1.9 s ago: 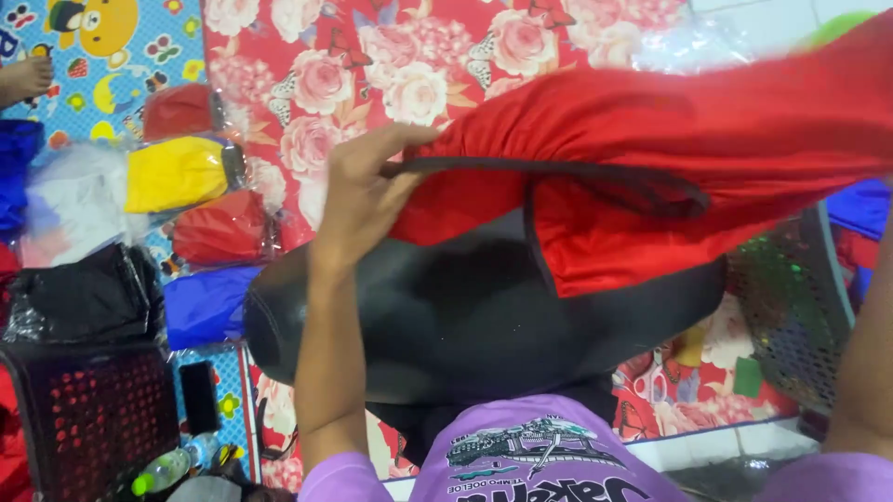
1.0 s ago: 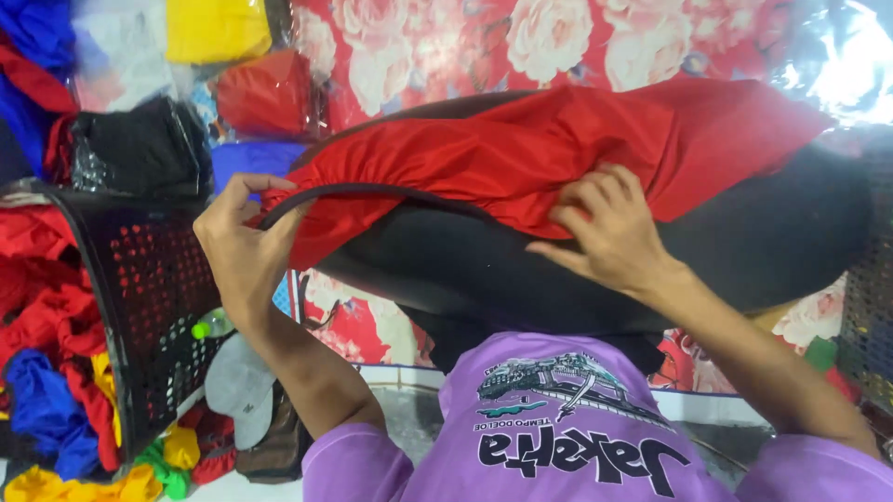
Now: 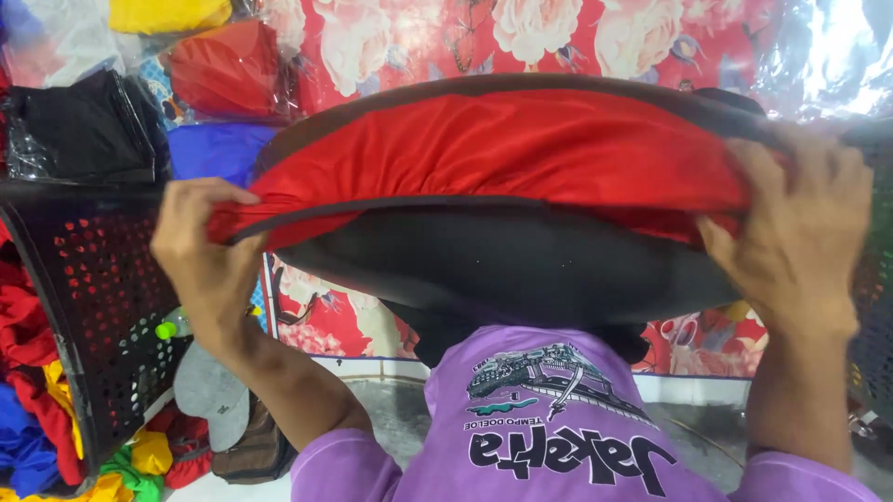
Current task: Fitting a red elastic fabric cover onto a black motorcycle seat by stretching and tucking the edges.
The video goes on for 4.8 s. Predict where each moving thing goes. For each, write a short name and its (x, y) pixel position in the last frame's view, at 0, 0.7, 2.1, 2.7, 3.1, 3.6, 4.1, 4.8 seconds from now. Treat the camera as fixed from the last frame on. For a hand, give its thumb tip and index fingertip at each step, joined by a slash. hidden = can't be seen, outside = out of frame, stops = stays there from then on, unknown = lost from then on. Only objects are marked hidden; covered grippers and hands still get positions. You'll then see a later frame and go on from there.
red elastic seat cover: (509, 156) (523, 147) (510, 32) (491, 74) (525, 180) (529, 165) stops
left hand: (264, 215)/(244, 196) (224, 220)/(203, 205) (116, 87)/(115, 24) (116, 149)/(100, 86) (191, 287)/(172, 243) (286, 285)/(287, 294) (500, 227)/(518, 218) (538, 233)/(541, 222)
right hand: (709, 202)/(743, 145) (765, 235)/(751, 214) unknown

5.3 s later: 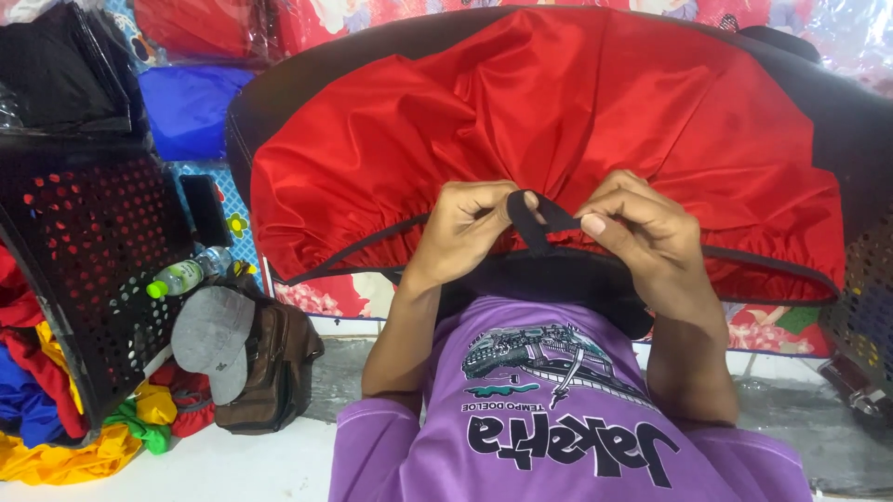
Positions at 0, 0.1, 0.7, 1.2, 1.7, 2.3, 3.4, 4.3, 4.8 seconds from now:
red elastic seat cover: (551, 139) (551, 139) (552, 128) (552, 154) (549, 162) (548, 164) (550, 153) (566, 151) (572, 148)
left hand: (529, 202)/(529, 234) (538, 219)/(537, 228) (556, 247)/(549, 226) (534, 212)/(543, 215) (491, 190)/(499, 199) (527, 219)/(527, 205) (501, 199)/(505, 198) (612, 193)/(630, 211) (589, 197)/(593, 207)
right hand: (584, 217)/(572, 230) (583, 219)/(572, 226) (620, 197)/(619, 224) (639, 204)/(638, 214) (696, 212)/(695, 223) (642, 209)/(646, 194) (659, 199)/(665, 205) (676, 207)/(681, 230) (730, 221)/(724, 251)

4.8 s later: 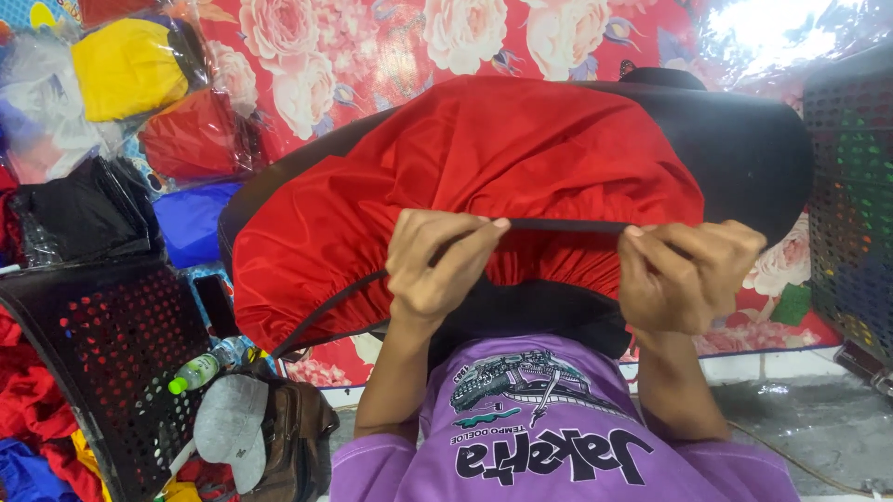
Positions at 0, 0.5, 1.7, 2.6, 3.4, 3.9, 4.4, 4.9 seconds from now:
left hand: (502, 218)/(502, 226) (458, 214)/(455, 222) (473, 210)/(471, 223) (536, 248)/(522, 240) (508, 221)/(511, 229) (492, 219)/(485, 228) (516, 233)/(517, 218) (488, 214)/(488, 228)
right hand: (639, 216)/(633, 243) (692, 216)/(685, 237) (629, 209)/(634, 218) (628, 241)/(639, 266) (611, 213)/(610, 221) (668, 223)/(653, 242) (599, 221)/(599, 211) (640, 218)/(632, 241)

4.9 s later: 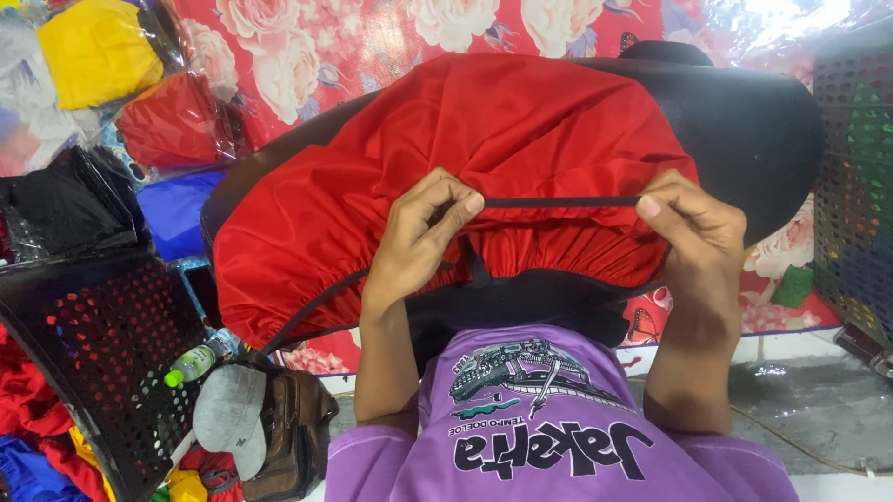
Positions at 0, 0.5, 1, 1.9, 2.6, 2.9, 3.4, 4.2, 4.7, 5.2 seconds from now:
left hand: (480, 201)/(481, 216) (504, 203)/(513, 200) (538, 227)/(527, 240) (472, 206)/(467, 217) (507, 227)/(511, 214) (486, 204)/(481, 208) (491, 213)/(489, 205) (552, 246)/(550, 208) (533, 217)/(540, 198) (558, 204)/(563, 215)
right hand: (641, 201)/(633, 225) (593, 203)/(592, 197) (625, 217)/(628, 245) (653, 196)/(650, 220) (588, 218)/(599, 203) (620, 207)/(617, 212) (626, 208)/(625, 202) (638, 213)/(662, 243) (625, 216)/(627, 235) (608, 207)/(615, 235)

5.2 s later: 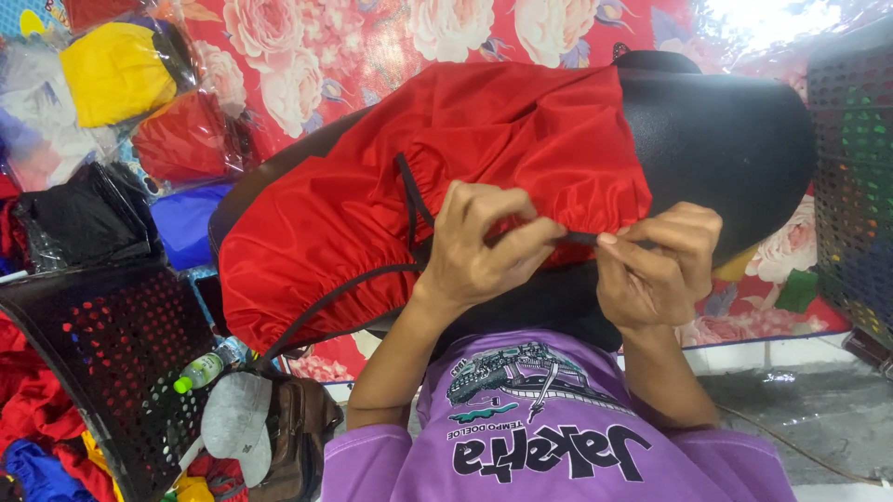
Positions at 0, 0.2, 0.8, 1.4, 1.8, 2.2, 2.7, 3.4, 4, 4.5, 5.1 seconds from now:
red elastic seat cover: (449, 174) (451, 176) (602, 189) (612, 190) (541, 185) (554, 175) (564, 182) (567, 179) (557, 176) (561, 173) (560, 169)
left hand: (547, 205)/(550, 215) (550, 215)/(543, 230) (503, 264)/(491, 274) (412, 316)/(392, 335) (430, 208)/(426, 218) (451, 212)/(442, 221) (420, 202)/(415, 214) (450, 212)/(452, 217) (477, 226)/(471, 208) (480, 228)/(458, 216) (496, 188)/(493, 199)
right hand: (596, 208)/(604, 235) (596, 206)/(604, 229) (798, 242)/(819, 252) (736, 169)/(735, 184) (587, 187)/(582, 168) (565, 182)/(553, 187) (668, 164)/(642, 187) (585, 208)/(587, 206) (568, 209)/(573, 193) (612, 197)/(616, 217) (580, 184)/(577, 208)

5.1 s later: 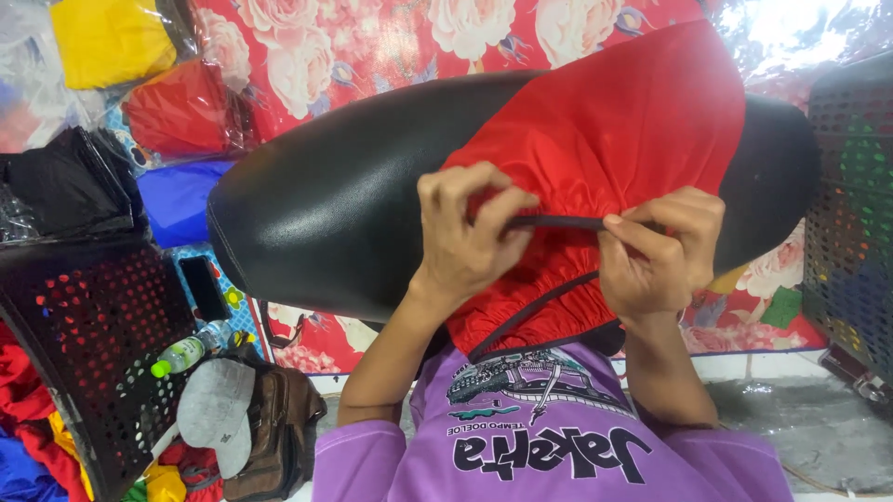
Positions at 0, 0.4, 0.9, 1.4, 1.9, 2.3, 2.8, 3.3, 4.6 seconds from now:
red elastic seat cover: (597, 174) (585, 172) (573, 157) (548, 162) (545, 161) (547, 163) (551, 163) (538, 164) (533, 158)
left hand: (531, 189)/(527, 199) (532, 196)/(529, 213) (473, 191)/(470, 210) (430, 210)/(429, 220) (438, 207)/(433, 217) (466, 217)/(464, 215) (449, 207)/(449, 206) (446, 206)/(450, 221) (496, 178)/(498, 188)
right hand: (613, 191)/(608, 215) (602, 190)/(600, 212) (703, 127)/(688, 145) (623, 184)/(618, 202) (653, 180)/(653, 197) (584, 218)/(585, 207) (620, 196)/(618, 191) (603, 179)/(597, 202) (605, 187)/(600, 183)

